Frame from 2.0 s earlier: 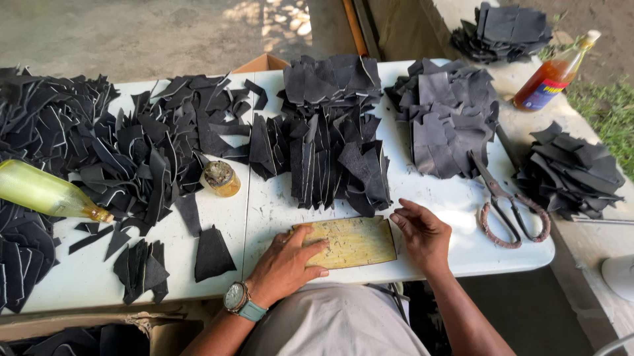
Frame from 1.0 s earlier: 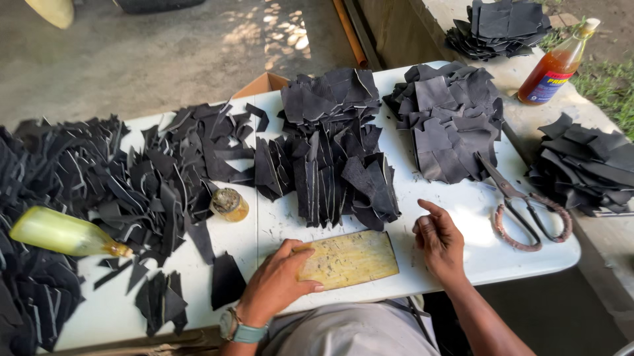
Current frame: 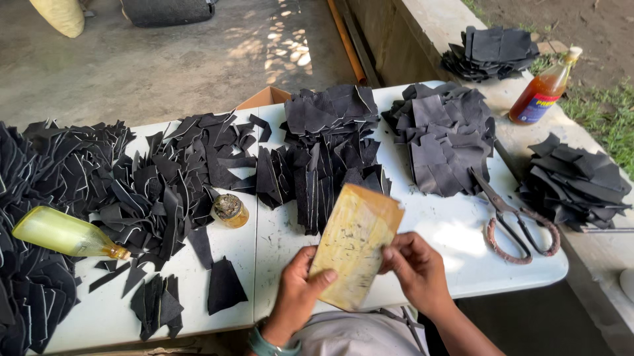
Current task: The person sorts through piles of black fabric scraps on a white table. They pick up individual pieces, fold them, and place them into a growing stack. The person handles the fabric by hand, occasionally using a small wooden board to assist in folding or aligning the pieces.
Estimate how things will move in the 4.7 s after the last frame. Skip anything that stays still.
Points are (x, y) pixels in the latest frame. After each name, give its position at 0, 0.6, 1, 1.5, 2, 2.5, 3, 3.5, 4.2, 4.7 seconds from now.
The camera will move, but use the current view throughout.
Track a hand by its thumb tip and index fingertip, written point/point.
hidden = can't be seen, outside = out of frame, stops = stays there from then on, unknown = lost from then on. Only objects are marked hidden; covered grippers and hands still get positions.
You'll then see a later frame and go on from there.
small yellowish wooden board: (355, 247) (339, 282) (339, 282) (339, 282) (325, 277) (325, 276) (311, 271) stops
left hand: (335, 272)/(333, 255) (310, 270)/(304, 239) (265, 225)/(285, 187) (254, 219)/(275, 181) (330, 282)/(324, 261) (324, 282)/(320, 262) (318, 232)/(347, 219) (333, 270)/(345, 207) (371, 227)/(369, 207) (349, 228)/(352, 217)
right hand: (387, 251)/(384, 248) (410, 251)/(413, 268) (321, 341)/(314, 271) (321, 351)/(315, 311) (382, 274)/(377, 291) (379, 262)/(384, 248) (364, 290)/(355, 253) (336, 289)/(334, 226) (388, 222)/(395, 202) (357, 301)/(354, 287)

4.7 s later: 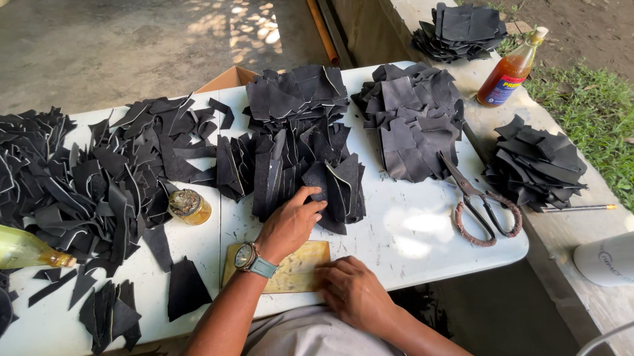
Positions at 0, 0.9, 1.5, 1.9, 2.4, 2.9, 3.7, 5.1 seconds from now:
tapered black fabric piece: hidden (377, 185) (418, 171) (339, 243) (287, 245) (236, 242) (231, 241) (282, 269)
left hand: (319, 217)/(323, 206) (342, 213)/(339, 200) (322, 192)/(327, 169) (323, 229)/(346, 225) (287, 244)/(287, 223) (236, 244)/(226, 222) (232, 242)/(222, 220) (282, 269)/(282, 246)
right hand: (327, 293)/(324, 279) (387, 185)/(387, 175) (418, 166)/(421, 162) (342, 251)/(343, 251) (304, 274)/(309, 233) (315, 243)/(311, 230) (248, 209)/(262, 167) (332, 261)/(328, 256)

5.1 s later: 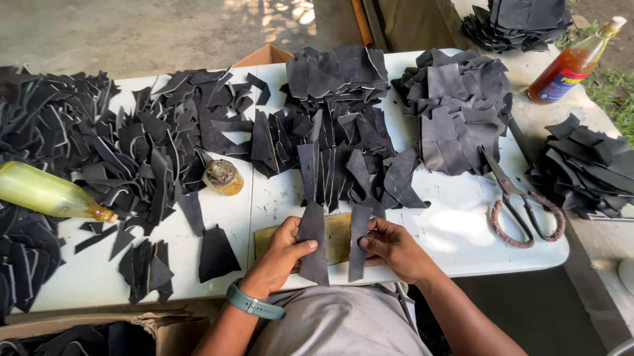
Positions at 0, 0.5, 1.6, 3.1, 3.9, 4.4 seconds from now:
tapered black fabric piece: (313, 244) (323, 243) (283, 254) (275, 245) (273, 243) (290, 240)
narrow black fabric strip: (359, 242) (358, 241) (331, 256) (296, 247) (294, 242) (313, 239)
left hand: (313, 244)/(314, 222) (323, 242)/(320, 221) (284, 251)/(280, 228) (274, 252)/(269, 225) (274, 250)/(265, 216) (297, 238)/(298, 219)
right hand: (363, 242)/(359, 237) (363, 235)/(359, 224) (337, 249)/(329, 226) (301, 239)/(301, 222) (295, 237)/(299, 218) (319, 234)/(317, 209)

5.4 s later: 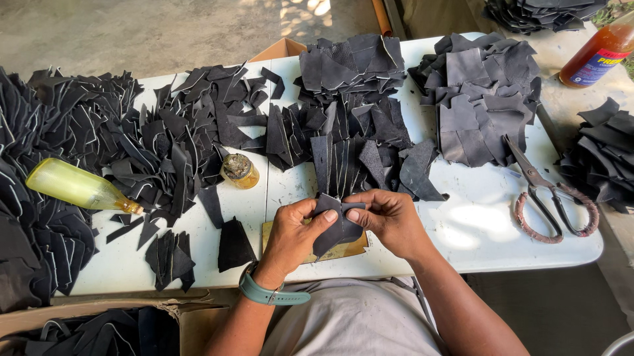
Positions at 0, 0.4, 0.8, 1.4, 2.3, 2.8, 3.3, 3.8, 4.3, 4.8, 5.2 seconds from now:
tapered black fabric piece: (326, 223) (326, 226) (335, 210) (336, 202) (337, 201) (341, 205) (340, 201) (340, 199) (341, 202) (343, 194) (343, 195)
narrow black fabric strip: (349, 222) (350, 223) (354, 214) (362, 211) (361, 216) (367, 211) (365, 211) (366, 206) (367, 209) (368, 197) (369, 198)
left hand: (334, 214)/(337, 214) (334, 216)/(337, 215) (344, 206)/(341, 210) (347, 214)/(349, 189) (349, 207)/(346, 189) (350, 219)/(350, 199) (348, 215)/(343, 200) (348, 222)/(340, 187) (349, 221)/(341, 189) (350, 232)/(335, 190) (351, 233)/(343, 194)
right hand: (352, 214)/(347, 204) (350, 214)/(347, 206) (353, 209)/(354, 204) (365, 212)/(363, 204) (360, 207)/(371, 209) (365, 221)/(370, 221) (362, 218)/(372, 223) (363, 222)/(364, 217) (361, 226)/(361, 214) (367, 231)/(367, 222) (369, 233)/(371, 226)

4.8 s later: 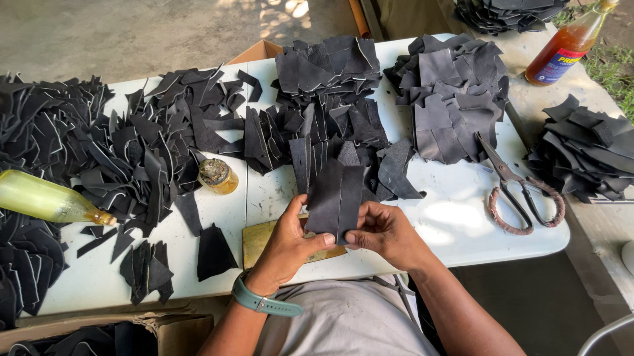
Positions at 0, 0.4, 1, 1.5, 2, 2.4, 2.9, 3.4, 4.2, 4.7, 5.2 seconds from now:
tapered black fabric piece: (325, 201) (325, 201) (325, 199) (325, 199) (330, 203) (338, 202) (337, 194) (341, 202) (396, 188) (396, 185) (393, 183)
narrow black fabric strip: (350, 203) (350, 203) (351, 202) (350, 202) (355, 208) (365, 208) (363, 201) (365, 205) (415, 190) stops
left hand: (332, 239)/(317, 196) (333, 241)/(325, 201) (334, 236)/(321, 203) (333, 235)/(320, 202) (335, 235)/(326, 210) (339, 226)/(333, 200) (342, 224)/(332, 202) (352, 215)/(345, 197) (401, 221)/(403, 189) (402, 222)/(402, 192) (399, 220)/(398, 195)
right hand: (350, 237)/(349, 227) (352, 238)/(354, 231) (351, 236)/(353, 229) (348, 237)/(351, 229) (349, 240)/(347, 229) (357, 229)/(357, 233) (351, 227)/(350, 224) (363, 217)/(358, 212) (405, 226)/(411, 203) (410, 212)/(409, 191) (425, 221)/(418, 200)

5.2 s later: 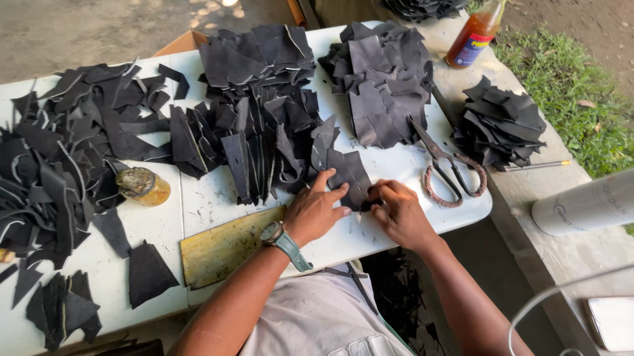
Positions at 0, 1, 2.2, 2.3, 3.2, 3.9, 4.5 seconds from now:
tapered black fabric piece: (340, 176) (346, 195) (348, 197) (349, 197) (374, 218) (422, 186) (408, 185)
narrow black fabric strip: (360, 179) (364, 198) (369, 203) (367, 205) (388, 200) (403, 181) (387, 166)
curved black fabric scrap: (323, 144) (323, 144) (323, 144) (323, 144) (323, 144) (323, 144) (335, 155)
left hand: (349, 213)/(346, 187) (345, 219)/(347, 185) (347, 218)/(351, 187) (347, 219)/(351, 187) (354, 207)/(344, 186) (364, 223)/(365, 217) (320, 193)/(323, 175)
right hand: (373, 210)/(365, 190) (366, 203)/(362, 173) (375, 207)/(369, 184) (371, 197)/(363, 173) (385, 210)/(386, 189) (419, 188)/(446, 155) (346, 186)/(347, 171)

